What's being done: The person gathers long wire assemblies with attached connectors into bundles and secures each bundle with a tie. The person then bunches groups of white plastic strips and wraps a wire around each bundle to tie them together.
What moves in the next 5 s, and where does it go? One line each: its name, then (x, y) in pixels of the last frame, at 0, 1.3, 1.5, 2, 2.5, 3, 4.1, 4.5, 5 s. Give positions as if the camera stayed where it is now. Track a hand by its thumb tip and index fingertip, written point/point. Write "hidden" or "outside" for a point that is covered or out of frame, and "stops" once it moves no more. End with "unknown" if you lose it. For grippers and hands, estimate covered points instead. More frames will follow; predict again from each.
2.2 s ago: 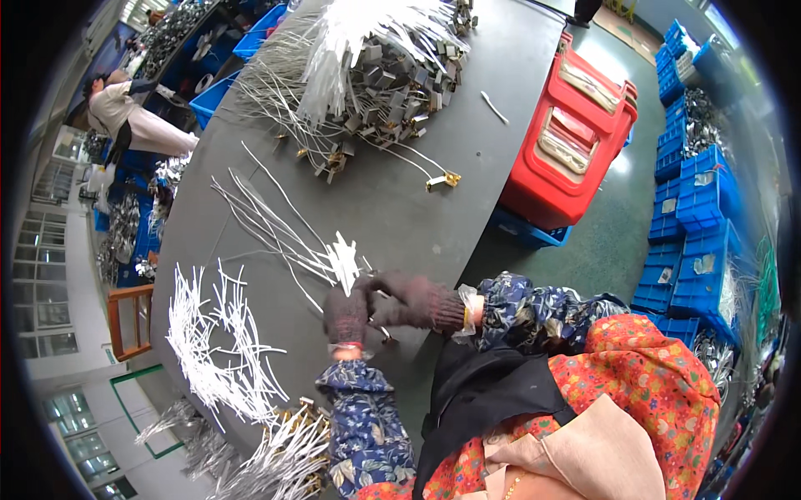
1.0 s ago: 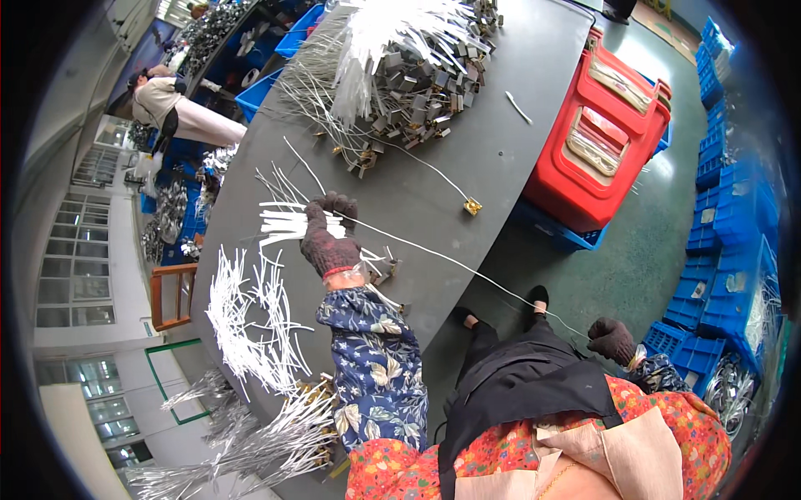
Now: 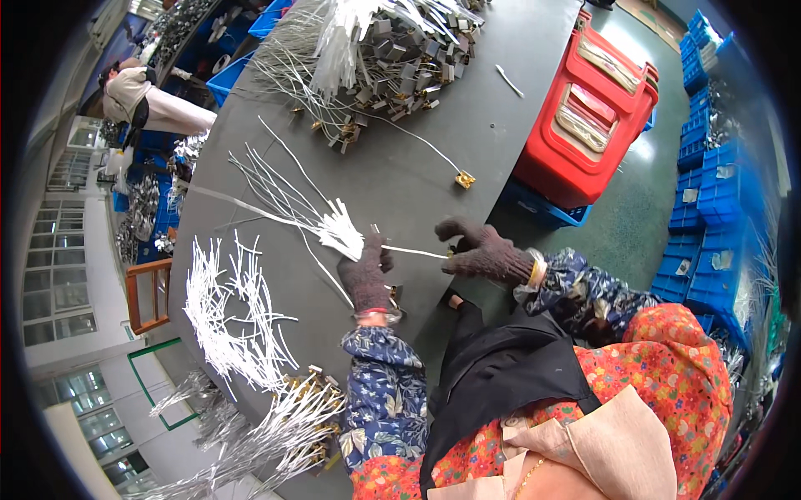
bunch of short white plastic sleeves: (342, 234) (256, 237) (314, 220) (346, 244) (294, 297) (400, 209) (335, 247) (327, 250) (308, 270)
long wire with connector: (398, 127) (417, 258) (425, 265) (305, 228) hidden hidden hidden hidden hidden
long wire with connector: hidden hidden hidden hidden (290, 142) (398, 170) (385, 239) (300, 239) hidden
left hand: (368, 237)/(367, 239) (270, 214)/(280, 207) (351, 218)/(361, 218) (371, 239)/(375, 241) (314, 289)/(326, 296) (411, 199)/(430, 201) (366, 230)/(378, 227) (361, 248)/(371, 251) (333, 267)/(344, 274)
right hand: (452, 263)/(452, 231) (581, 314)/(581, 314) (576, 315)/(576, 315) (458, 273)/(456, 257) (340, 193)/(334, 176) (500, 282)/(499, 279) (549, 291)/(557, 293) (400, 278)/(403, 252) (345, 200)/(348, 169)

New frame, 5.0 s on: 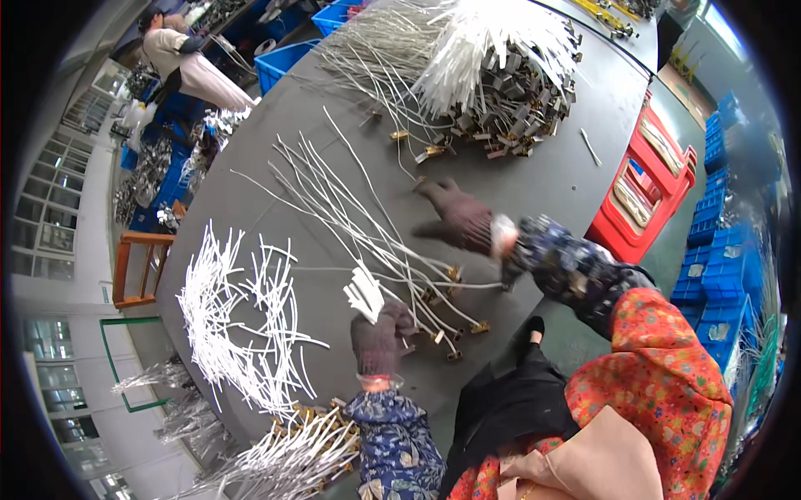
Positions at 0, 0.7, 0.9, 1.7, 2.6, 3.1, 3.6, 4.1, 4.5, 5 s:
bunch of short white plastic sleeves: (365, 295) (492, 247) (488, 250) (360, 245) (380, 287) (431, 258) (418, 243) (346, 231) (486, 296) (393, 279)
long wire with connector: (397, 140) (469, 213) (520, 249) (508, 284) hidden hidden hidden hidden hidden hidden
long wire with connector: hidden hidden hidden hidden (399, 112) (455, 172) (553, 300) (494, 290) (495, 283) hidden
left hand: (398, 298)/(406, 307) (522, 243)/(536, 252) (523, 243)/(531, 248) (398, 226)/(414, 222) (409, 299)/(414, 304) (455, 252)/(473, 254) (447, 223)/(464, 224) (377, 203)/(391, 203) (506, 296)/(514, 299) (421, 286)/(424, 292)
right hand: (424, 227)/(430, 194) (554, 315)/(543, 303) (591, 352)/(586, 347) (610, 366)/(612, 373) (431, 209)/(436, 176) (504, 308)/(498, 293) (615, 376)/(615, 372) (617, 372)/(617, 368) (599, 361)/(599, 357) (469, 245)/(467, 210)

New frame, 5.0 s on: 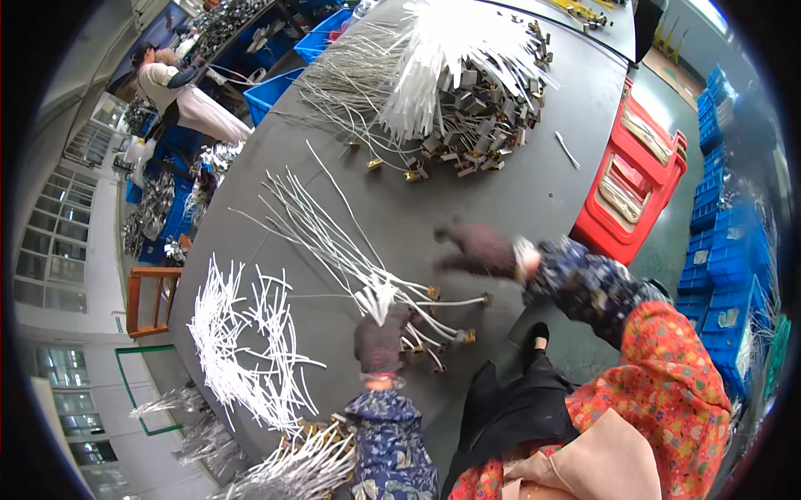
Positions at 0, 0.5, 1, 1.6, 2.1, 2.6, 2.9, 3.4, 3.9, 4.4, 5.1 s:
bunch of short white plastic sleeves: (378, 300) (399, 293) (431, 254) (348, 241) (503, 320) (363, 308) (370, 313) (335, 315) (351, 286) (424, 247) (291, 279)
long wire with connector: hidden (416, 164) (526, 285) (500, 290) (447, 276) (370, 283) (380, 302) hidden hidden hidden hidden
long wire with connector: hidden hidden (353, 151) (353, 151) (353, 151) (353, 151) (353, 151) (353, 151) (384, 188) (514, 282) (528, 298)
left hand: (404, 305)/(409, 311) (420, 281)/(437, 280) (467, 237)/(471, 234) (382, 219)/(390, 218) (537, 319)/(537, 317) (393, 297)/(406, 297) (385, 297)/(400, 318) (354, 323)/(361, 328) (373, 279)/(386, 276) (459, 221)/(473, 234) (314, 243)/(329, 231)
right hand: (446, 264)/(444, 229) (491, 232)/(491, 220) (621, 393)/(623, 388) (613, 385)/(612, 381) (587, 370)/(587, 369) (465, 353)/(462, 343) (482, 371)/(482, 368) (424, 325)/(420, 302) (429, 295)/(424, 280) (597, 361)/(596, 353) (635, 343)/(635, 345)

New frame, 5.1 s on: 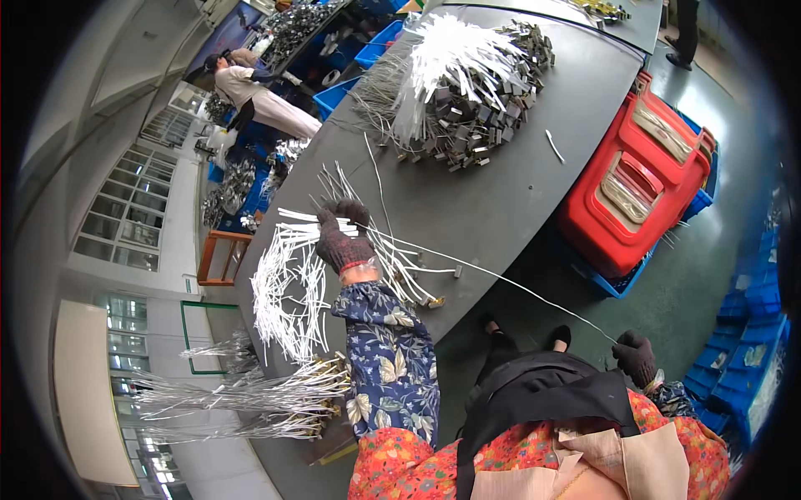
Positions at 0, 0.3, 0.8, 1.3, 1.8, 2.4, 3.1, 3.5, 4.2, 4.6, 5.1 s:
bunch of short white plastic sleeves: (304, 230) (327, 228) (356, 236) (398, 261) (366, 254) (400, 210) (414, 203) (368, 235) (392, 236) (437, 229) (336, 206)
long wire with connector: (463, 262) (459, 259) (442, 247) (359, 237) hidden hidden hidden hidden hidden hidden hidden
long wire with connector: hidden hidden hidden hidden (395, 150) (459, 236) (488, 260) (452, 260) hidden hidden hidden
long wire with connector: hidden hidden hidden hidden hidden hidden hidden (402, 178) (407, 186) (481, 241) (459, 265)
left hand: (321, 210)/(332, 203) (344, 209)/(358, 204) (378, 223)/(392, 221) (413, 276)/(415, 285) (382, 247)/(394, 250) (419, 199)/(434, 202) (444, 207)/(455, 211) (395, 227)/(407, 230) (405, 226)/(421, 228) (450, 218)/(467, 221) (350, 192)/(362, 189)
right hand: (618, 346)/(618, 349) (616, 350)/(616, 352) (568, 323)/(572, 325) (426, 287)/(429, 262) (434, 203)/(440, 200) (600, 370)/(602, 375) (609, 373)/(613, 379) (577, 339)/(582, 342) (465, 271)/(465, 258) (574, 350)/(579, 345) (604, 367)/(602, 365)

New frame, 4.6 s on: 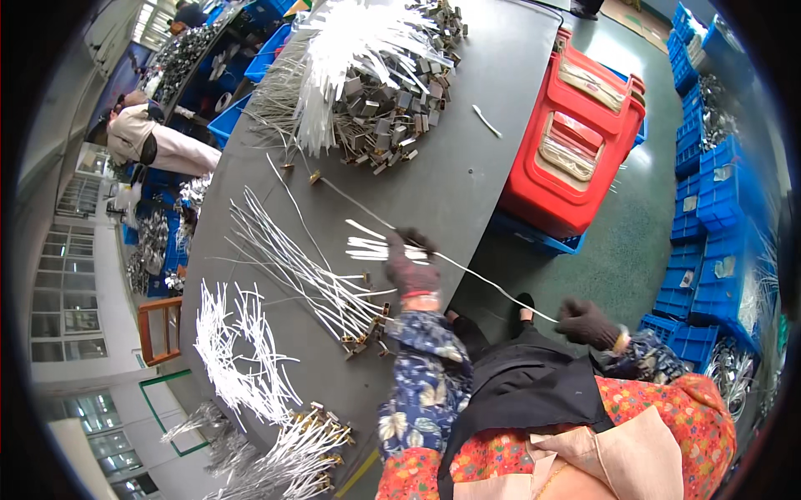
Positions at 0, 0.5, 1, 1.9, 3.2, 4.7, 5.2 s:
bunch of short white plastic sleeves: (374, 247) (254, 257) (373, 280) (292, 309) (391, 279) (332, 227) (247, 256)
long wire with connector: (432, 251) (418, 288) (412, 275) hidden hidden hidden hidden
long wire with connector: hidden hidden hidden (295, 139) (404, 273) hidden hidden
long wire with connector: hidden hidden hidden hidden hidden (321, 199) (391, 269)
left hand: (385, 232)/(405, 229) (266, 236)/(278, 228) (428, 280)/(422, 274) (307, 293)/(324, 295) (410, 277)/(406, 264) (346, 218)/(362, 218) (259, 232)/(271, 224)
right hand: (558, 327)/(560, 320) (589, 331)/(586, 329) (560, 325)/(559, 327) (343, 200)/(338, 190) (565, 328)/(567, 324) (394, 277)/(392, 265) (584, 325)/(583, 312)

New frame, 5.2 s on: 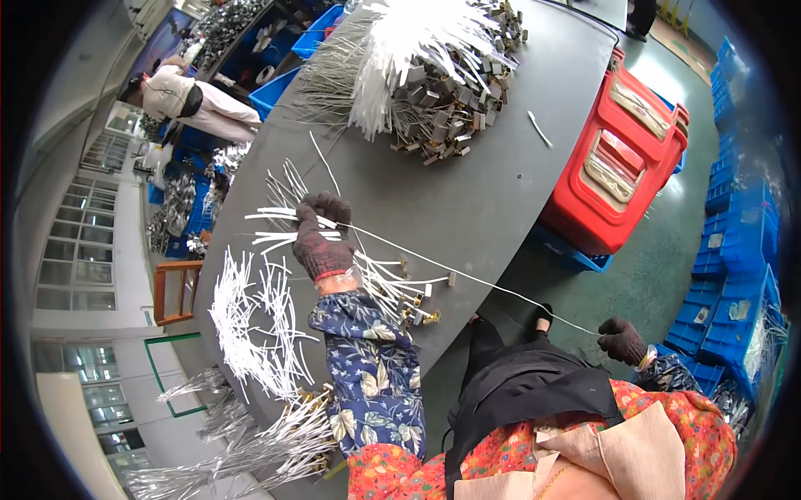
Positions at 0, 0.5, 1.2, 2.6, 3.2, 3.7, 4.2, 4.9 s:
bunch of short white plastic sleeves: (285, 227) (453, 274) (332, 274) (430, 214) (329, 195) (364, 233) (332, 253) hidden
long wire with connector: hidden hidden hidden (479, 237) (471, 253) (476, 280) (407, 262) hidden
bundle of sleeved wires with connectors: (357, 269) (357, 269) (357, 269) (357, 269) (357, 269) (357, 269) (357, 269) (340, 277)
left hand: (301, 205)/(315, 198) (479, 273)/(479, 264) (353, 262)/(362, 272) (457, 210)/(470, 210) (354, 173)/(364, 168) (390, 213)/(403, 210) (383, 239)/(394, 243) (382, 303)/(375, 301)
right hand: (602, 344)/(603, 332) (579, 338)/(579, 329) (402, 181)/(403, 162) (567, 360)/(567, 352) (607, 371)/(609, 361) (607, 386)/(608, 377) (554, 343)/(549, 320) (471, 224)/(477, 204)

